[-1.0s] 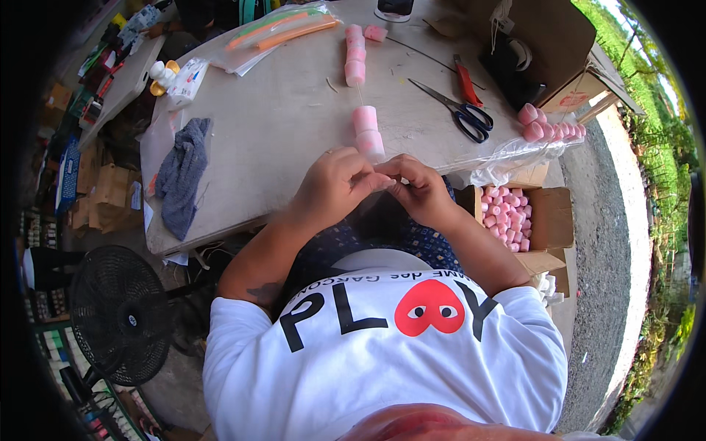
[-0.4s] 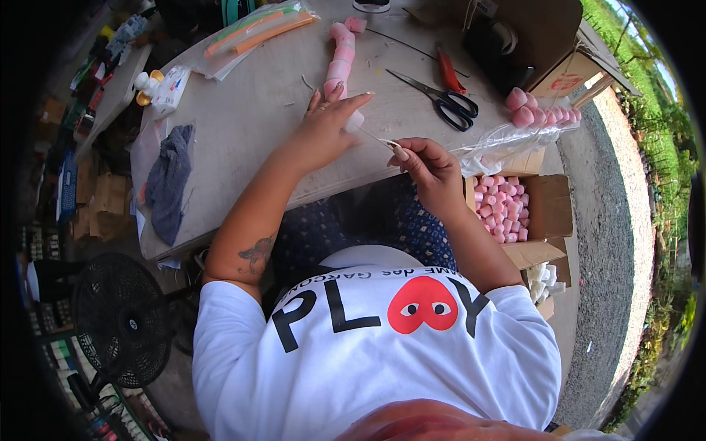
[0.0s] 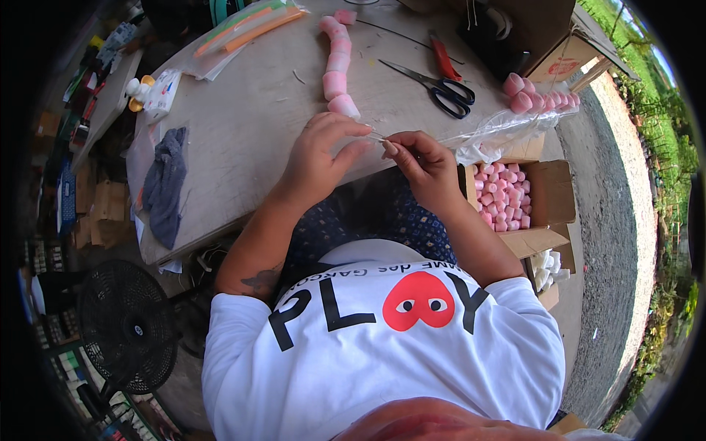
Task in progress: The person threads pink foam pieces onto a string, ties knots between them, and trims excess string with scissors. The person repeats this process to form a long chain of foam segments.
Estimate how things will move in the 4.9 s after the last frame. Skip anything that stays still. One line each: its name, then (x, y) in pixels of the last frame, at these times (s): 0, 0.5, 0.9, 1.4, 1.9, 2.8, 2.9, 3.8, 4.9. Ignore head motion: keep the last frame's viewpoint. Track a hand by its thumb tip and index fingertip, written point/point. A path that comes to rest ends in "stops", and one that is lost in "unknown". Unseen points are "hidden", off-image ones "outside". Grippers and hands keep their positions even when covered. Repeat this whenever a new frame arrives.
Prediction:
left hand: (361, 145)/(361, 128) (396, 156)/(402, 143) (377, 132)/(376, 127) (373, 130)/(372, 131) (372, 129)/(363, 130) (369, 134)/(363, 138) (367, 136)/(360, 138) (348, 126)/(359, 97) (369, 136)/(366, 133)
right hand: (390, 149)/(385, 143) (405, 148)/(405, 140) (391, 148)/(384, 148) (380, 143)/(381, 134) (382, 144)/(371, 140) (378, 151)/(377, 136) (381, 153)/(382, 144) (415, 165)/(407, 150) (382, 146)/(384, 130)

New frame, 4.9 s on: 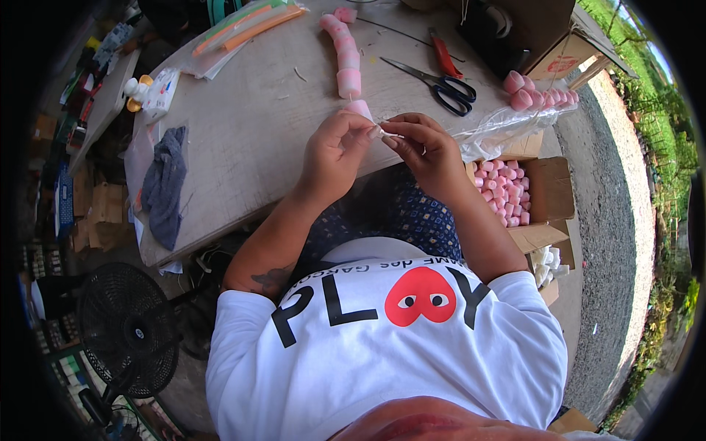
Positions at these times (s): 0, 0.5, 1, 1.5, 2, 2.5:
small thin pale strip: (299, 74) (299, 74) (305, 69) (309, 65) (387, 138) (390, 140)
left hand: (373, 133)/(370, 131) (398, 151)/(402, 125) (308, 83)/(315, 70) (305, 71)/(303, 69) (378, 135)/(385, 129) (376, 143)/(385, 138)
right hand: (386, 143)/(387, 127) (401, 143)/(396, 136) (408, 136)/(406, 131) (414, 127)/(407, 125) (402, 141)/(397, 136) (398, 148)/(396, 126)

